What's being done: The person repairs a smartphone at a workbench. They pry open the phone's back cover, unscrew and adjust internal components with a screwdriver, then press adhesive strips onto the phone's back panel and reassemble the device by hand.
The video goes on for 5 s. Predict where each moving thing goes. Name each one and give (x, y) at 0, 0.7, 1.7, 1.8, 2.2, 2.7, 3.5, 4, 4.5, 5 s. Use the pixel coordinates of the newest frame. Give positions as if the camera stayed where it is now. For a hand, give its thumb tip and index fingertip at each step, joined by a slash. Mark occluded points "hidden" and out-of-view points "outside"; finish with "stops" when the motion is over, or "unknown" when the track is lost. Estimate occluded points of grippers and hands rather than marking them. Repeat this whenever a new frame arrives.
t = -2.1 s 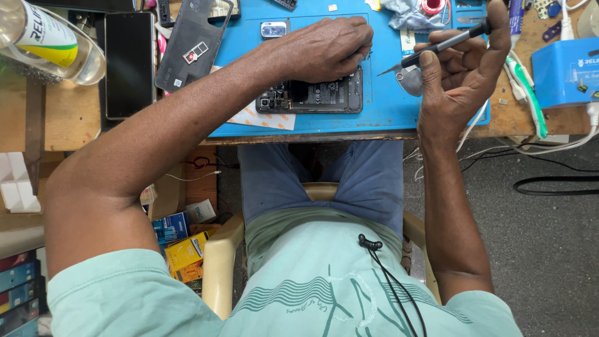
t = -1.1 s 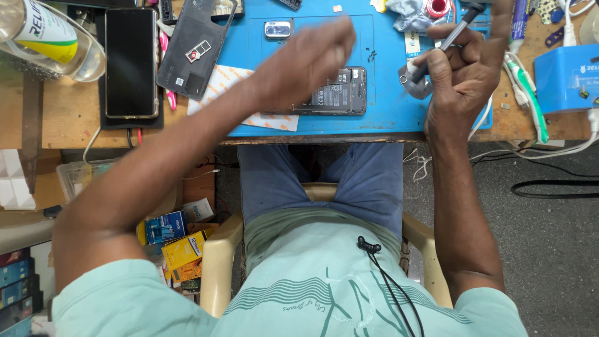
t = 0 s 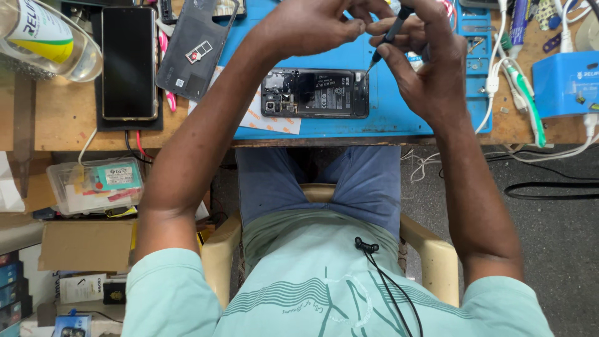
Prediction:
opened black smartphone: (315, 94) (315, 94) (315, 94) (315, 94) (315, 94) (315, 94) (309, 91) (308, 90) (299, 85) (299, 85)
precision screwdriver: (391, 34) (392, 26) (391, 29) (390, 31) (391, 25) (415, 12) (384, 32) (377, 41) (361, 43) (364, 36)
left hand: (363, 26)/(384, 7) (381, 58)/outside (377, 64)/outside (375, 68)/(396, 4) (374, 60)/(394, 8) (362, 64)/(360, 53) (338, 72)/(336, 61) (338, 73)/(337, 60) (350, 68)/(371, 26) (353, 64)/outside
right hand: (382, 43)/(405, 4) (379, 36)/outside (375, 46)/outside (378, 46)/outside (375, 47)/outside (393, 30)/outside (369, 45)/outside (362, 51)/(401, 6) (351, 59)/(373, 10) (357, 46)/(371, 7)

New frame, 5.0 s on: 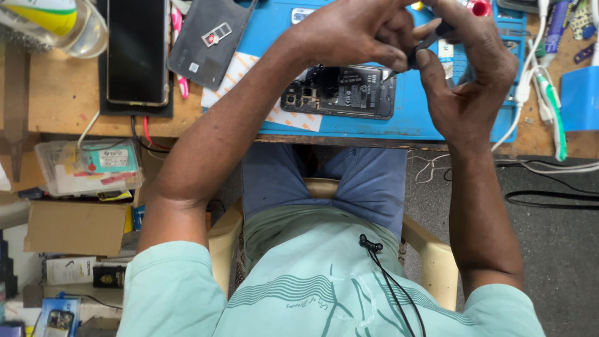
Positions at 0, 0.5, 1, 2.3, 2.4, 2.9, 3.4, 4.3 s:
opened black smartphone: (338, 91) (338, 91) (338, 91) (338, 91) (338, 91) (336, 89) (335, 91) (355, 108)
precision screwdriver: (423, 45) (424, 45) (426, 39) (427, 44) (436, 42) (438, 60) (427, 69) hidden
left hand: (397, 70)/outside (403, 74)/outside (405, 80)/(436, 7) (390, 43)/(410, 22) (388, 45)/(399, 40) (364, 97)/(389, 56) (364, 98)/(387, 56) (351, 92)/(382, 55)
right hand: (411, 54)/(439, 14) (415, 59)/(445, 15) (409, 52)/(450, 14) (402, 64)/(465, 12) (411, 55)/(484, 4) (415, 72)/(478, 26) (399, 77)/(461, 40) (380, 105)/(418, 70)

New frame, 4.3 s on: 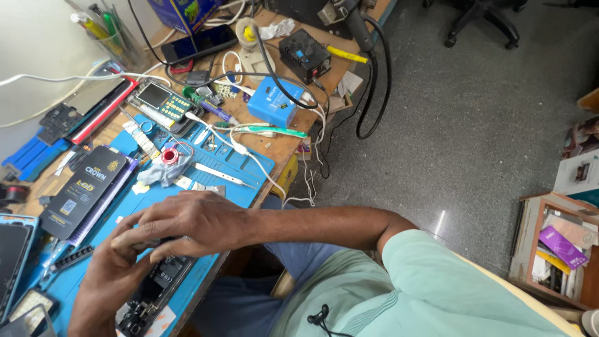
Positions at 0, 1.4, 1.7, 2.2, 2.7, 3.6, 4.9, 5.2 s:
opened black smartphone: (157, 288) (157, 288) (157, 288) (157, 288) (150, 274) (139, 284) (165, 262) (169, 259)
precision screwdriver: hidden (157, 213) (161, 213) (159, 196) (150, 206) (139, 211) (144, 204) (145, 204)
left hand: (170, 251)/(159, 211) (194, 224)/(153, 178) (198, 223)/(156, 179) (175, 210)/(172, 205) (180, 235)/(162, 213) (176, 215)/(130, 179) (185, 234)/(164, 210) (185, 234)/(165, 210)
right hand: (161, 261)/(128, 241) (166, 226)/(130, 206) (171, 221)/(132, 200) (175, 208)/(136, 175) (165, 215)/(124, 186) (158, 219)/(107, 202) (157, 211)/(118, 189) (157, 211)/(117, 191)

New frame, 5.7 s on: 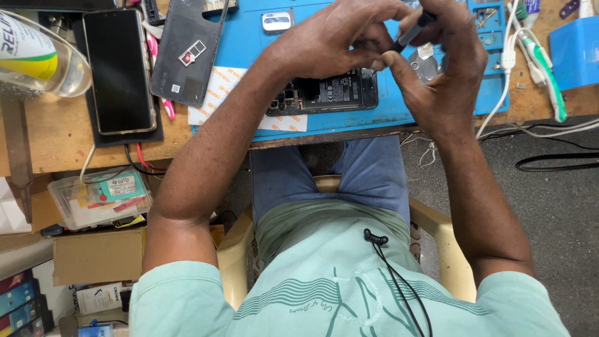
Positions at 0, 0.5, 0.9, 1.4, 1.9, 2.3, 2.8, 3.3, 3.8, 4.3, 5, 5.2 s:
precision screwdriver: (408, 36) (445, 23) (473, 39) (465, 61) (454, 66) (455, 63) (453, 61) stops
left hand: (380, 65)/(412, 6) (380, 71)/(376, 62) (388, 61)/(376, 50) (391, 57)/(375, 50) (373, 78)/(375, 76) (376, 90)/(378, 70) (382, 33)/(377, 31) (340, 73)/(344, 52) (356, 39)/(378, 36) (364, 36)/(366, 35) (373, 28)/(365, 32) (366, 31)/(362, 28)
right hand: (381, 58)/(423, 5) (418, 43)/outside (455, 51)/(541, 15) (464, 59)/(476, 34) (445, 69)/(467, 26) (444, 67)/(470, 24) (439, 68)/(469, 21) (439, 66)/(464, 26) stops

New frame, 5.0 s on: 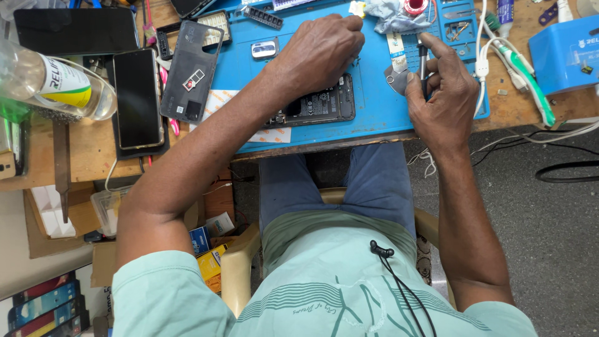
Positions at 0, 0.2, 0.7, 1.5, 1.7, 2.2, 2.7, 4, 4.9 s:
opened black smartphone: (306, 103) (306, 103) (306, 103) (311, 99) (314, 99) (303, 81) (291, 71) (286, 80) (300, 71)
precision screwdriver: (423, 69) (423, 70) (426, 66) (429, 71) (428, 74) (430, 73) (427, 73) hidden (414, 56)
left hand: (349, 48)/(343, 52) (344, 51)/(341, 48) (268, 45)/(267, 42) (302, 131)/(300, 75) (307, 135)/(300, 80) (299, 82)/(306, 78) (287, 83)/(281, 70) (252, 70)/(267, 47) (280, 64)/(280, 56)
right hand: (413, 77)/(425, 39) (413, 77)/(425, 40) (421, 75)/(430, 41) (426, 77)/(433, 40) (425, 78)/(432, 40) (422, 75)/(431, 40) (420, 77)/(428, 40) (390, 66)/(399, 46) (473, 33)/outside

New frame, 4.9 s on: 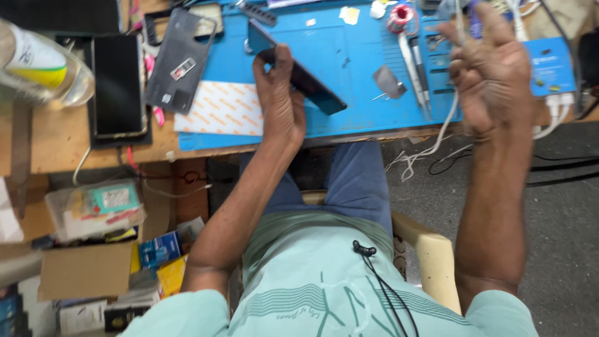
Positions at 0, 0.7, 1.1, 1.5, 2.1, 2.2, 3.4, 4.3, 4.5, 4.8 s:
opened black smartphone: (298, 69) (298, 67) (299, 66) (300, 65) (298, 65) (298, 65) (290, 64) (277, 64) (278, 68) (281, 71)
flat metal pry tool with yellow label: hidden (412, 83) (409, 84) (404, 94) (395, 95) (395, 95) (352, 115) (327, 81) (340, 92) (343, 98)
left hand: (284, 58)/(279, 53) (290, 60)/(276, 50) (293, 59)/(273, 51) (297, 58)/(274, 49) (297, 57)/(272, 48) (297, 58)/(272, 47) (296, 55)/(274, 48) (283, 54)/(266, 48) (282, 60)/(265, 52) (284, 61)/(267, 54)
right hand: (460, 43)/(473, 3) (368, 93)/(382, 84) (365, 92)/(383, 90) (362, 93)/(376, 92) (356, 90)/(366, 94) (355, 89)/(366, 92) (332, 88)/(344, 94) (305, 64)/(316, 66) (308, 73)/(322, 74) (311, 79)/(326, 83)

